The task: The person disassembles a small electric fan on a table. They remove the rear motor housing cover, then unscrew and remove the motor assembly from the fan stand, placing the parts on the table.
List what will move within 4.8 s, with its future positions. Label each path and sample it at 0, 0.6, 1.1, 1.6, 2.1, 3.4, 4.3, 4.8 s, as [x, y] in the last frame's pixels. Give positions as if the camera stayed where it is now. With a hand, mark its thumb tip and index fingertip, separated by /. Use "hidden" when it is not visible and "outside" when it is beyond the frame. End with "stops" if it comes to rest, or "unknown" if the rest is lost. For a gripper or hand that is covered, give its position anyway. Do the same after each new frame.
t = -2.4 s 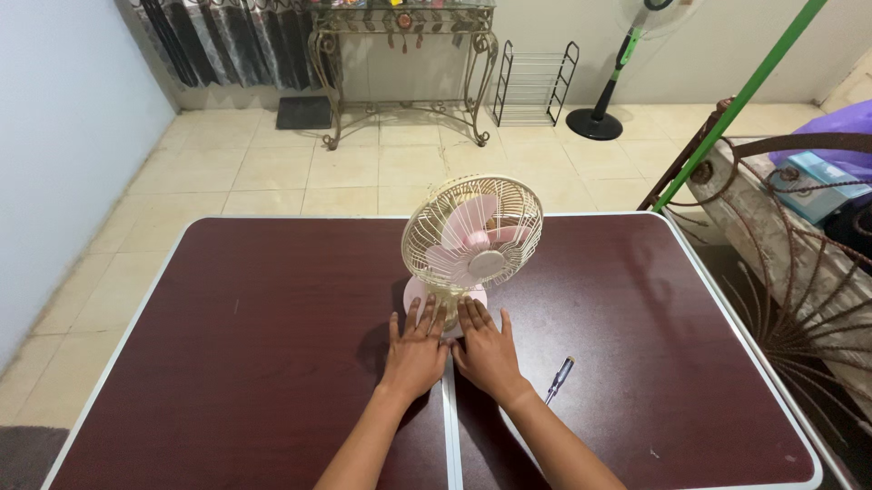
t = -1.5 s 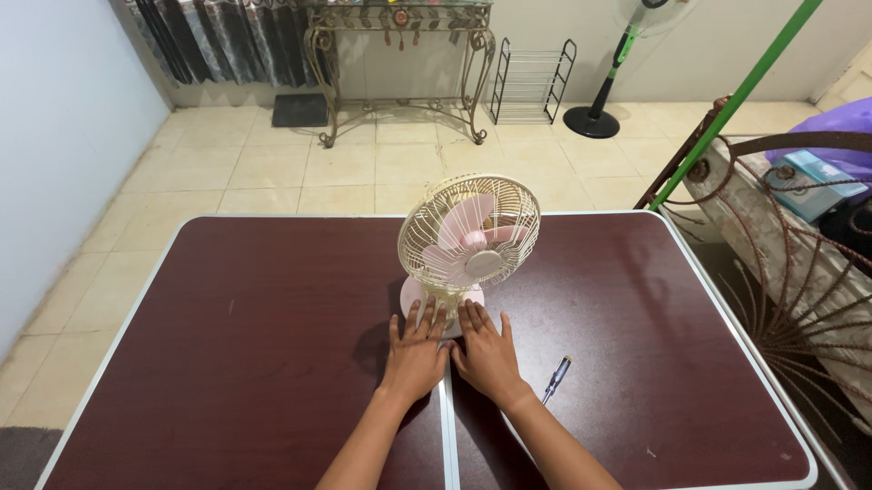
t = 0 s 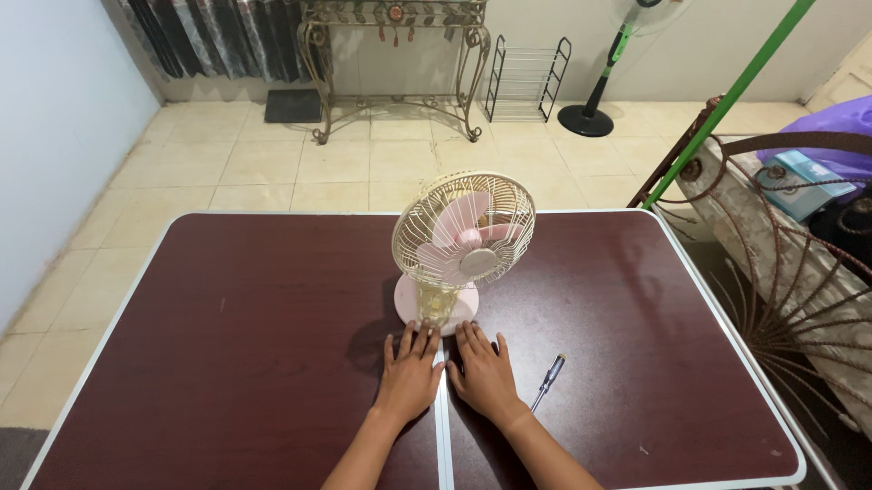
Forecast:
small yellow plastic buttons: hidden hidden hidden hidden hidden hidden [473, 305] [523, 322]
left hand: [442, 365]/[435, 328] [433, 341]/[424, 306] [441, 335]/[420, 285] [445, 332]/[419, 291] [443, 342]/[423, 303] [437, 342]/[426, 308] [443, 345]/[436, 310] [510, 353]/[502, 312]
right hand: [452, 364]/[462, 325] [458, 346]/[472, 309] [457, 327]/[477, 294] [460, 327]/[470, 295] [455, 333]/[467, 298] [450, 327]/[448, 312] [480, 322]/[473, 309] [530, 333]/[527, 319]

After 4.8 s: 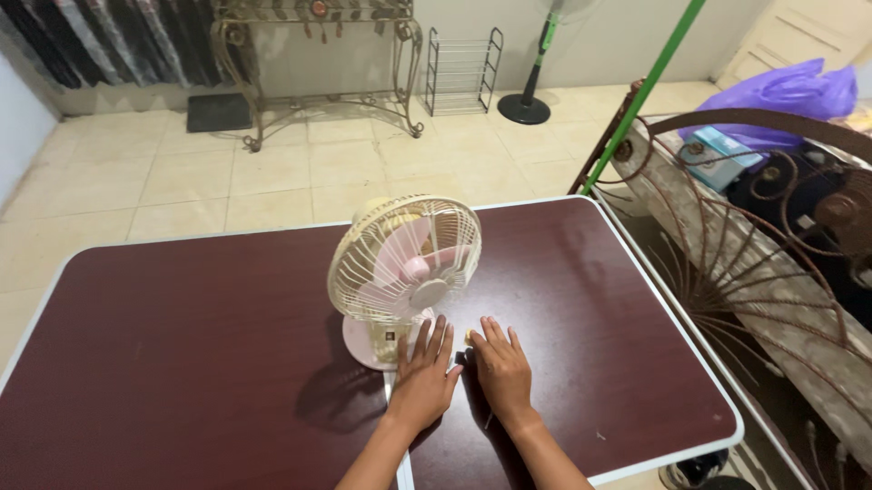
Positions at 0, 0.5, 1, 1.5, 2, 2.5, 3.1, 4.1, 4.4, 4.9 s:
small yellow plastic buttons: [470, 336] [532, 350] [551, 363] [547, 364] stops
black-headed metal bolt: hidden [459, 368] [459, 368] [459, 368] [458, 363] [456, 357] [524, 352] hidden hidden [535, 352]
left hand: [460, 369]/[448, 327] [529, 379]/[523, 338] [551, 383]/[546, 344] [534, 378]/[527, 339] [457, 364]/[447, 328] [456, 373]/[439, 335] [507, 373]/[493, 333] [522, 376]/[511, 335] [503, 367]/[489, 327] [438, 350]/[419, 320]
right hand: [478, 346]/[474, 332] [542, 359]/[543, 346] [561, 367]/[560, 355] [541, 364]/[545, 349] [457, 379]/[455, 358] [459, 373]/[454, 362] [525, 352]/[527, 345] [534, 351]/[537, 345] [520, 344]/[526, 326] [460, 327]/[468, 306]

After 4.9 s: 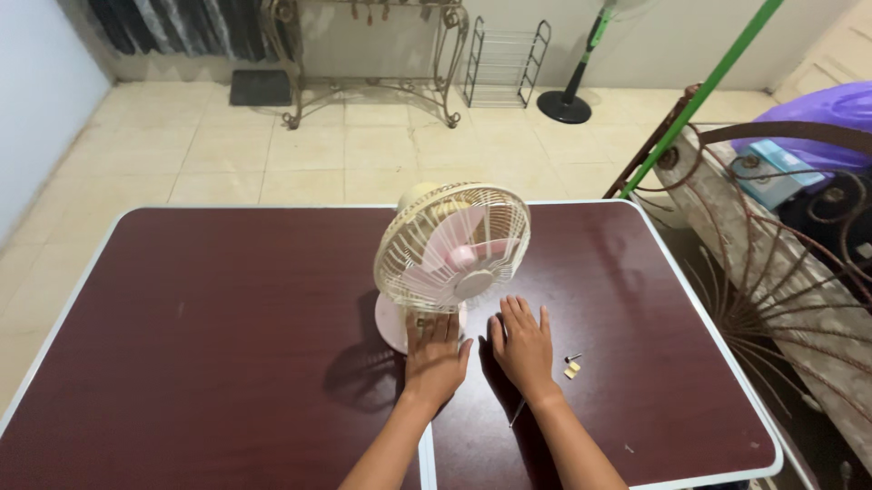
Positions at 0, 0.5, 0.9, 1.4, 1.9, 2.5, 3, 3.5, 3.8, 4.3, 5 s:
left hand: [471, 342]/[453, 310] [437, 335]/[408, 302] [444, 345]/[410, 304] [431, 365]/[404, 305] [411, 373]/[409, 314] [416, 377]/[402, 312] [446, 369]/[414, 315] [436, 372]/[419, 315] [421, 376]/[418, 322] [402, 369]/[407, 323] [382, 350]/[400, 318]
right hand: [494, 322]/[503, 301] [438, 317]/[437, 297] [428, 319]/[427, 302] [425, 322]/[433, 322] [423, 345]/[439, 325] [425, 352]/[444, 321] [431, 316]/[428, 305] [432, 316]/[433, 297] [428, 318]/[442, 292] [442, 327]/[454, 319] [439, 326]/[449, 322]

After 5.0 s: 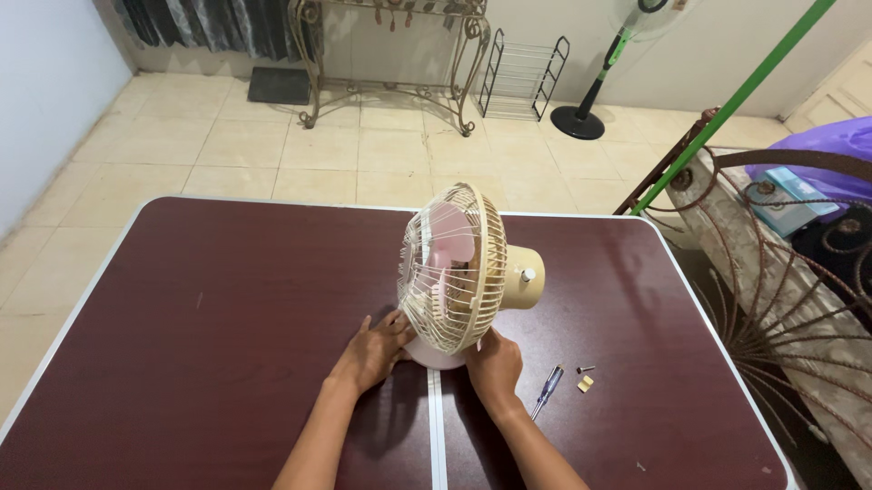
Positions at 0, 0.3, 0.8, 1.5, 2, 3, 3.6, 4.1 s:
blue-handled screwdriver: [545, 395] [545, 395] [545, 395] [545, 395] [541, 402] [568, 322] [592, 315] [596, 313]
left hand: [405, 354]/[424, 323] [401, 356]/[419, 324] [445, 366]/[450, 325] [520, 396]/[524, 345] [533, 398]/[537, 347] [521, 357]/[546, 317] [479, 331]/[483, 272] [464, 329]/[466, 269]
right hand: [464, 334]/[473, 331] [460, 334]/[467, 322] [484, 340]/[497, 311] [557, 379]/[543, 359] [561, 391]/[544, 373] [579, 327]/[579, 316] [596, 320]/[597, 310] [599, 325]/[600, 310]

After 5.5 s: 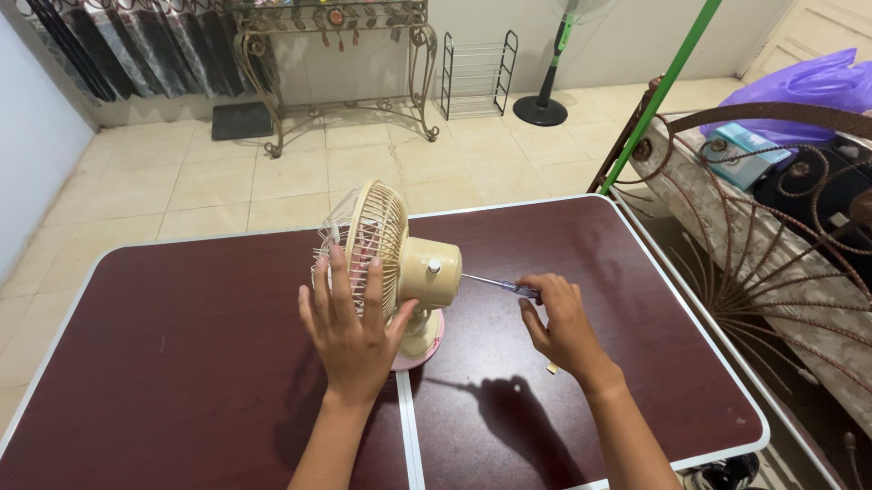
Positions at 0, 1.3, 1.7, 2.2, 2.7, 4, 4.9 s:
left hand: [418, 305]/[377, 261] [453, 310]/[450, 265] [453, 309]/[446, 263] [451, 308]/[438, 260] [448, 308]/[438, 262] [438, 301]/[437, 258] [438, 299]/[436, 261]
right hand: [520, 304]/[519, 284] [514, 295]/[512, 281] [514, 295]/[514, 279] [511, 289]/[509, 277] [506, 294]/[509, 277] [504, 287]/[501, 273] [502, 282]/[501, 270]

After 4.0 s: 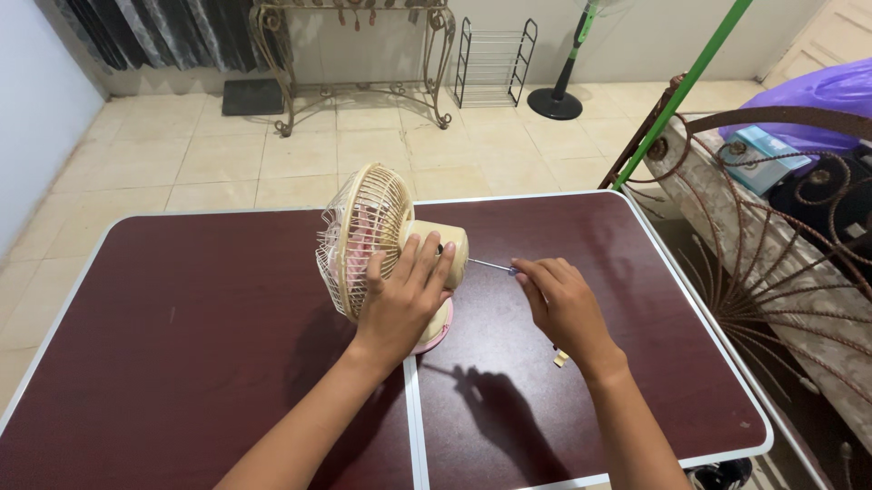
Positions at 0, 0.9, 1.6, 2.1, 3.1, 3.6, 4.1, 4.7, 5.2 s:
left hand: [447, 289]/[450, 246] [448, 287]/[448, 248] [449, 287]/[449, 247] [447, 284]/[448, 246] [445, 282]/[447, 243] [446, 280]/[444, 241] [445, 281]/[443, 240] [448, 280]/[440, 237] [452, 286]/[434, 233]

